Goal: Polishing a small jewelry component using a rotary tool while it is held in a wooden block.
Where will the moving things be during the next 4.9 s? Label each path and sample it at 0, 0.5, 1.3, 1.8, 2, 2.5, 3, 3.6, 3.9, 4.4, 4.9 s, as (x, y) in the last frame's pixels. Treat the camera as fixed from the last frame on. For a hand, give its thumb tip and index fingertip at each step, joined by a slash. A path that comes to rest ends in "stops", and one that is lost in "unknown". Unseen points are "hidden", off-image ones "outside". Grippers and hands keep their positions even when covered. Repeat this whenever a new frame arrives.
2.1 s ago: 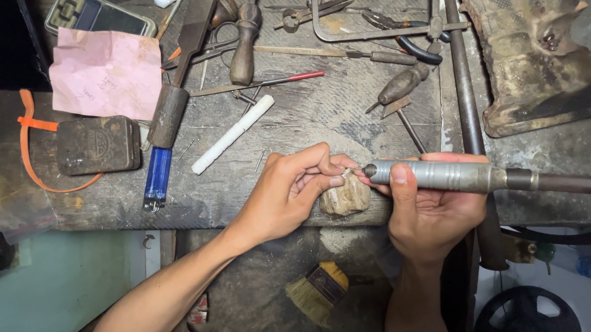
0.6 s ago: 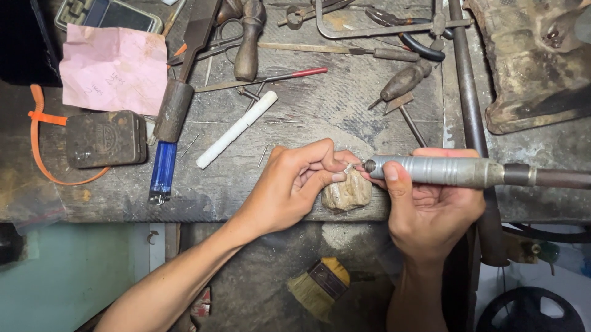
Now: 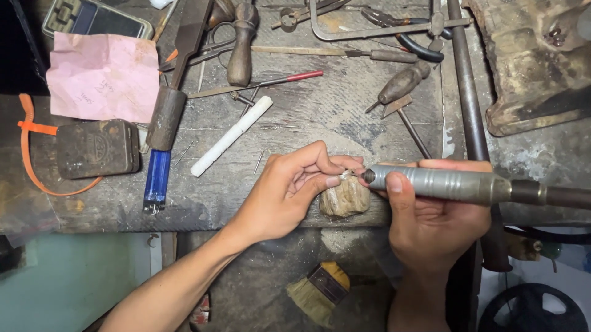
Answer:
silver rotary tool handpiece: (441, 184) (439, 183) (431, 178) (431, 180) (431, 182) (437, 186) (422, 190) (429, 189) (432, 184) (446, 187) (458, 187)
left hand: (337, 174)/(321, 184) (337, 177)/(330, 186) (337, 179)/(326, 183) (338, 179)/(329, 184) (338, 180)/(330, 183) (341, 180)/(325, 186) (339, 181)/(326, 186) (338, 179)/(325, 184) (340, 180)/(326, 184) (340, 182)/(326, 186) (339, 182)/(336, 179)
right hand: (397, 172)/(428, 166) (397, 173)/(430, 167) (379, 167)/(413, 163) (377, 168)/(411, 168) (378, 170)/(412, 168) (384, 172)/(421, 167) (371, 175)/(411, 171) (377, 171)/(415, 168) (378, 170)/(411, 168) (394, 171)/(429, 171) (408, 168)/(445, 171)

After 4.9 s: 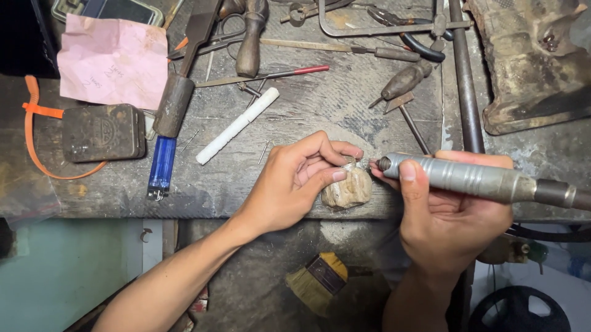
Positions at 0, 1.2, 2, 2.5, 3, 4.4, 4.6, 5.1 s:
silver rotary tool handpiece: (459, 178) (475, 181) (476, 181) (474, 178) (472, 177) (465, 176) stops
small silver ring: (349, 167) (340, 176) (337, 185) (335, 186) (334, 184) (343, 178) stops
left hand: (344, 173)/(341, 170) (345, 183)/(345, 169) (350, 205)/(329, 195) (352, 211)/(326, 197) (349, 208)/(325, 194) (346, 192)/(331, 192) (344, 191)/(332, 187) (342, 189)/(332, 184)
right hand: (411, 160)/(447, 163) (429, 161)/(461, 163) (431, 163)/(466, 162) (428, 161)/(459, 160) (427, 158)/(454, 159) (424, 161)/(450, 156) stops

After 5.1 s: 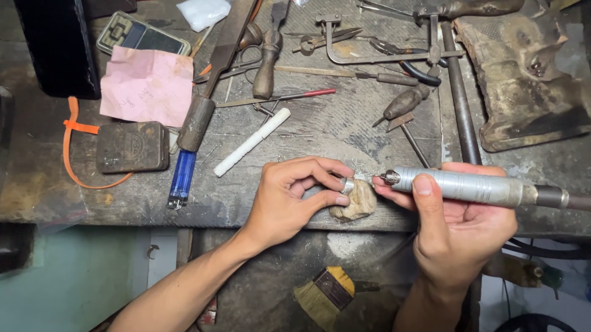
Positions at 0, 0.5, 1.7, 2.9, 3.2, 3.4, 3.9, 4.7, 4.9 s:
silver rotary tool handpiece: (462, 186) (461, 186) (506, 207) (436, 180) (444, 177) (446, 169) (444, 177) (441, 175) (439, 180)
small silver ring: (347, 186) (341, 178) (321, 169) (321, 169) (321, 169) (321, 169) (354, 179) stops
white wax stick: (251, 142) (251, 142) (251, 142) (330, 178) (279, 153) (249, 147) stops
left hand: (348, 199)/(339, 194) (351, 191)/(339, 173) (329, 282)/(348, 268) (331, 182)/(333, 174) (284, 155)/(281, 141) (304, 173)/(335, 149) (350, 184)/(362, 173) (353, 186)/(349, 188) (353, 184)/(351, 190)
right hand: (423, 173)/(447, 171) (425, 175)/(448, 169) (465, 193)/(492, 183) (404, 174)/(421, 163) (413, 170)/(433, 158) (420, 167)/(439, 150) (416, 176)/(429, 163) (409, 172)/(428, 162) (403, 175)/(425, 166)

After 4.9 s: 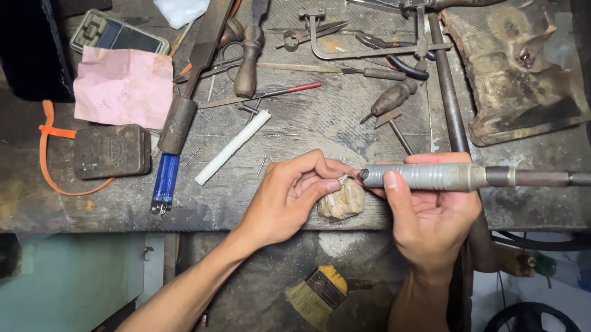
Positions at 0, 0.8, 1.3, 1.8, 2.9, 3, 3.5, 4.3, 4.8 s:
left hand: (338, 184)/(336, 190) (331, 182)/(324, 188) (331, 181)/(333, 186) (330, 181)/(337, 184) (328, 182)/(330, 188) (328, 180)/(327, 190) (328, 183)/(327, 190) (330, 182)/(328, 190) (329, 182)/(334, 187)
right hand: (389, 173)/(411, 164) (378, 179)/(389, 167) (376, 178)/(385, 168) (374, 177)/(385, 165) (370, 177)/(383, 165) stops

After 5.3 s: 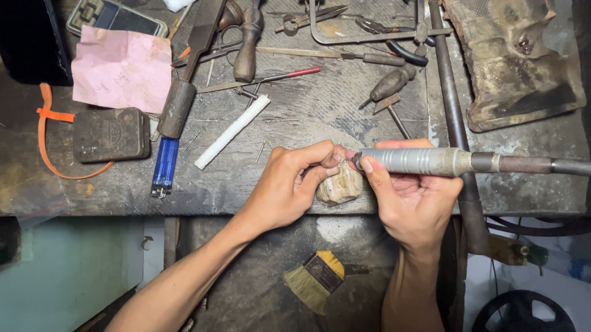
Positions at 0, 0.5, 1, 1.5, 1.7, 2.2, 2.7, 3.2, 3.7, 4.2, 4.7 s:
silver rotary tool handpiece: (414, 161) (414, 161) (414, 160) (414, 160) (412, 162) (414, 161) (414, 161) (413, 160) (409, 160) (447, 172) (485, 179)
left hand: (328, 167)/(331, 171) (329, 165)/(328, 172) (331, 165)/(329, 172) (333, 163)/(319, 173) (334, 167)/(321, 171) (333, 165)/(319, 173) (331, 167)/(320, 173) (331, 165)/(314, 174) (334, 166)/(319, 174) (334, 169)/(326, 174) (334, 169)/(334, 155)
right hand: (366, 160)/(379, 152) (366, 160)/(380, 150) (365, 159)/(379, 149) (365, 159)/(379, 150) (364, 161)/(379, 151) (366, 160)/(381, 150) (365, 160)/(379, 150) (364, 161)/(378, 150) (364, 160)/(378, 150) (389, 165)/(409, 154) (427, 164)/(446, 156)

